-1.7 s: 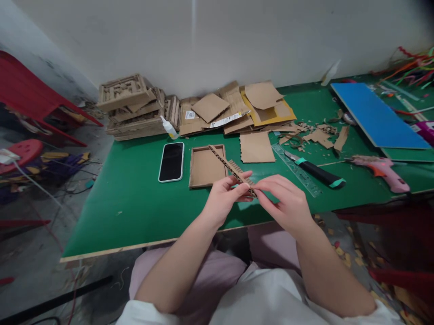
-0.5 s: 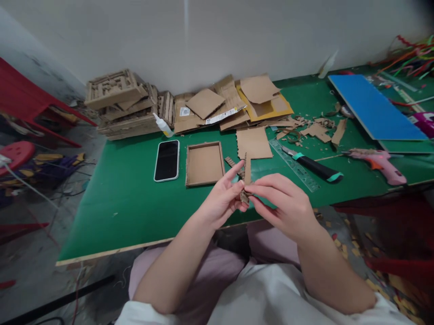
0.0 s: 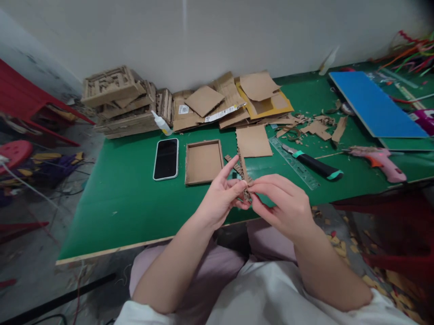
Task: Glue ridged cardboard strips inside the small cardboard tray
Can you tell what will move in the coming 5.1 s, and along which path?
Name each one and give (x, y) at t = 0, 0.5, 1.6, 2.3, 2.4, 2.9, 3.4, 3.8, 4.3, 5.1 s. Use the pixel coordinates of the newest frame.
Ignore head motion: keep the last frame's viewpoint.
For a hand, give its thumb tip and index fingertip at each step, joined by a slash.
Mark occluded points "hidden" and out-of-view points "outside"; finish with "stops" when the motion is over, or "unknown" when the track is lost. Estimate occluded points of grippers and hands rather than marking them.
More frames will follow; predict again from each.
long corrugated cardboard strip: (245, 178) (242, 174) (245, 174) (244, 171) (243, 171) (244, 173) (246, 171) stops
left hand: (250, 181)/(237, 157) (248, 179)/(233, 154) (248, 180)/(238, 154) (249, 182)/(234, 151) (249, 182)/(235, 151) (249, 183)/(238, 152) (253, 197)/(240, 153) (252, 198)/(241, 156) (254, 201)/(239, 155) (252, 193)/(244, 161)

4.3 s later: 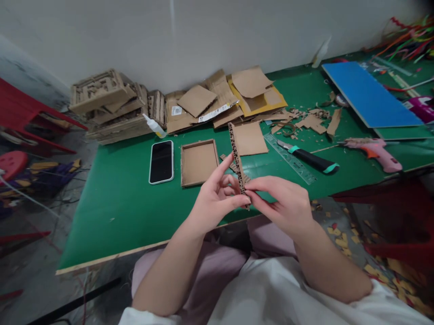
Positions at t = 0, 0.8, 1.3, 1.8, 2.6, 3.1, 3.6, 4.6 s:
long corrugated cardboard strip: (239, 168) (241, 171) (242, 172) (240, 173) (240, 172) (242, 175) (242, 171) (250, 170)
left hand: (248, 200)/(232, 155) (246, 193)/(238, 160) (249, 195)/(244, 163) (253, 198)/(244, 162) (253, 200)/(242, 162) (253, 201)/(246, 164) (255, 200)/(248, 167) (244, 188)/(246, 167)
right hand: (251, 194)/(246, 192) (255, 192)/(246, 189) (253, 187)/(248, 185) (253, 191)/(246, 187) (252, 192)/(244, 187) (254, 187)/(250, 189) (254, 190)/(245, 183) (252, 185)/(249, 182)

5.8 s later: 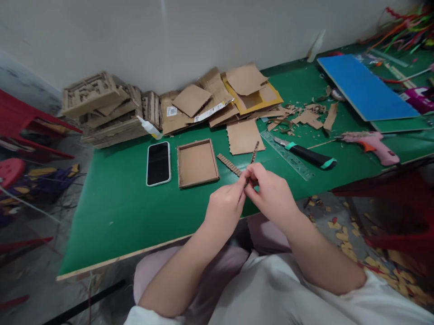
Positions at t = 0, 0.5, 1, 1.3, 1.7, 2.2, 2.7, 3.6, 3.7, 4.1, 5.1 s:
left hand: (245, 189)/(247, 173) (244, 188)/(248, 179) (245, 185)/(247, 174) (246, 185)/(248, 172) (243, 179)/(246, 172) (244, 177)/(246, 175) (246, 179)/(249, 176) (244, 179)/(247, 175) (244, 179)/(248, 176) (246, 180)/(248, 175) (245, 186)/(246, 172)

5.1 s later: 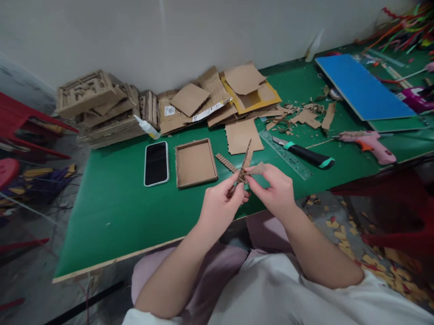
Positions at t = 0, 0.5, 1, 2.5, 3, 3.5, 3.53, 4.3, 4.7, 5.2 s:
right hand: (249, 177)/(246, 174) (251, 174)/(250, 177) (247, 177)/(249, 172) (249, 175)/(248, 176) (252, 176)/(251, 179) (253, 177)/(248, 176) (252, 177)/(248, 176) (251, 177)/(249, 178) (253, 178)/(254, 182) (257, 180)/(249, 173)

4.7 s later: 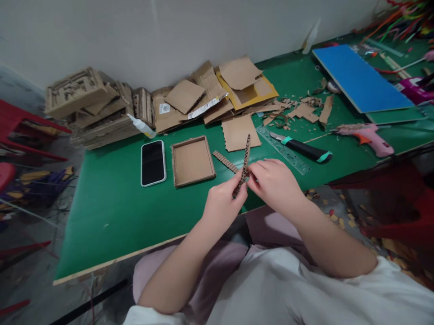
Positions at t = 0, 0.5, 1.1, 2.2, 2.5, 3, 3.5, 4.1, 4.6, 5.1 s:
right hand: (250, 175)/(252, 179) (254, 177)/(245, 170) (250, 173)/(246, 173) (247, 177)/(242, 171) (247, 179)/(242, 175) (249, 176)/(246, 177) (246, 177)/(244, 177) (248, 177)/(246, 175) (251, 180)/(245, 175) (250, 176)/(243, 167)

